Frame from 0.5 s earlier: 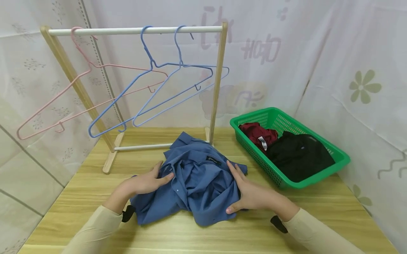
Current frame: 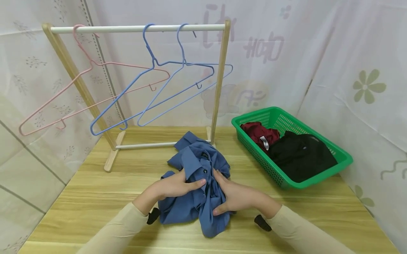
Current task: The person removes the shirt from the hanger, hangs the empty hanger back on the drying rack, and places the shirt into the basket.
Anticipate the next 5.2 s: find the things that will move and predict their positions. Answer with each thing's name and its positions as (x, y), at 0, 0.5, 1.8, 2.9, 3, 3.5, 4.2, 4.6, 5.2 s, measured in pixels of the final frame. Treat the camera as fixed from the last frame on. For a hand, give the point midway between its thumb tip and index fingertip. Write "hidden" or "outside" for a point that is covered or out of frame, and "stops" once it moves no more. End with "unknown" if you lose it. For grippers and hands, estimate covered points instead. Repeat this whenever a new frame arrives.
blue shirt: (198, 187) (200, 192) (196, 194) (195, 201) (195, 202) (195, 204) (201, 205) (199, 207) (199, 208)
left hand: (208, 171) (220, 206) (197, 195) (201, 200) (203, 200) (208, 207) (208, 204) (206, 207) (203, 209)
right hand: (218, 189) (204, 218) (216, 195) (213, 211) (211, 212) (209, 208) (213, 207) stops

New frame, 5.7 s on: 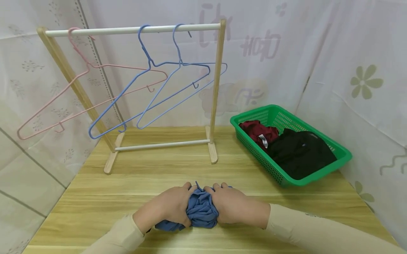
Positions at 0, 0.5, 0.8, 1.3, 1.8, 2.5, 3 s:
blue shirt: (200, 208) (202, 209) (204, 215) (206, 215) (220, 175) (275, 110) (265, 126)
left hand: (203, 208) (205, 209) (209, 218) (207, 218) (223, 176) (276, 113) (283, 131)
right hand: (217, 206) (219, 207) (220, 213) (218, 218) (235, 173) (283, 102) (278, 119)

